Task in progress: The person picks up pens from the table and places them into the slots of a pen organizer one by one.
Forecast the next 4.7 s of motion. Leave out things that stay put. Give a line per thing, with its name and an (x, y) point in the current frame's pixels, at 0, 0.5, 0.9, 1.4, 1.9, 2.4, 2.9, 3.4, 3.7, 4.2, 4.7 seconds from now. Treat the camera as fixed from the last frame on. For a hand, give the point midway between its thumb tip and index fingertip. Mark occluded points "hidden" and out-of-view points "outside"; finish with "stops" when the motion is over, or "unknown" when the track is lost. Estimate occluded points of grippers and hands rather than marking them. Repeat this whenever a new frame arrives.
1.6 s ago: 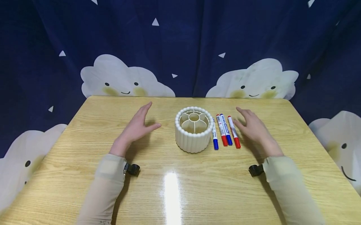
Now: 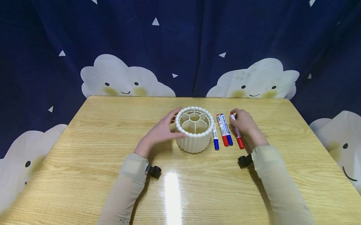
red-capped marker: (237, 131) (236, 128) (235, 125) (231, 119) (228, 110) (224, 101) (219, 95) (208, 100) (205, 104) (203, 108) (202, 110)
right hand: (232, 115) (233, 111) (232, 108) (230, 102) (230, 93) (228, 85) (227, 80) (216, 86) (212, 91) (206, 100) (204, 107)

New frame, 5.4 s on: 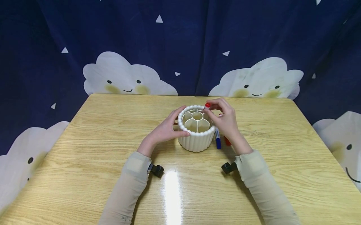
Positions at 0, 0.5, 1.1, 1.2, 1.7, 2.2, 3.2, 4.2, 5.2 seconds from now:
blue-capped marker: (229, 129) (229, 129) (229, 129) (229, 129) (229, 129) (229, 129) (230, 127) (231, 125) (230, 115)
right hand: (207, 107) (212, 106) (224, 104) (224, 104) (226, 108) (227, 113) (229, 112) (232, 107) (235, 99)

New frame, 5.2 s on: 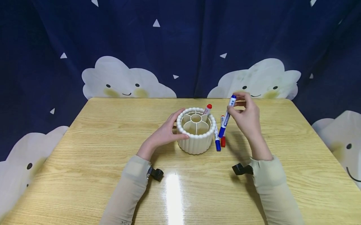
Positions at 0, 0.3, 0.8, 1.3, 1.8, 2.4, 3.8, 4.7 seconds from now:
blue-capped marker: (227, 117) (228, 113) (232, 106) (224, 108) (212, 117) (210, 118) stops
right hand: (233, 100) (236, 97) (245, 93) (237, 97) (220, 105) (211, 110) (223, 112) (225, 116)

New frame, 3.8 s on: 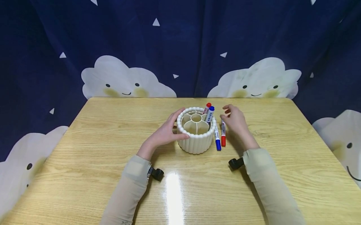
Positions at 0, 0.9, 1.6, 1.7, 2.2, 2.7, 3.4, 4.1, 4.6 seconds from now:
red-capped marker: (223, 131) (225, 131) (227, 126) (227, 126) (227, 122) (227, 116) (227, 112) (229, 109) (218, 113)
right hand: (223, 112) (225, 116) (229, 111) (229, 111) (231, 106) (232, 101) (235, 96) (239, 92) (227, 98)

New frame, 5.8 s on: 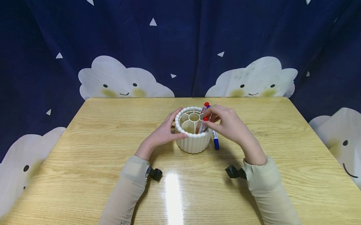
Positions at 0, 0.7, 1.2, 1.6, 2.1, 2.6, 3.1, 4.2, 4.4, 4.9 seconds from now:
blue-capped marker: (215, 136) (215, 136) (215, 136) (215, 136) (215, 136) (215, 132) (216, 130) (215, 112) (215, 107) (212, 94)
right hand: (204, 120) (217, 113) (218, 111) (214, 112) (213, 117) (213, 117) (216, 112) (220, 96) (219, 91) (218, 78)

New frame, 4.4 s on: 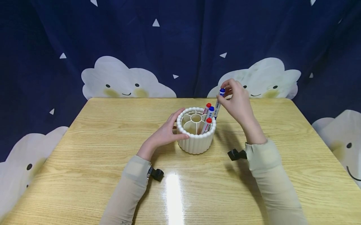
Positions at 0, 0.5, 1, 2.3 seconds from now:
blue-capped marker: (218, 108) (215, 95) (201, 93) (191, 112)
right hand: (221, 92) (221, 78) (208, 75) (195, 108)

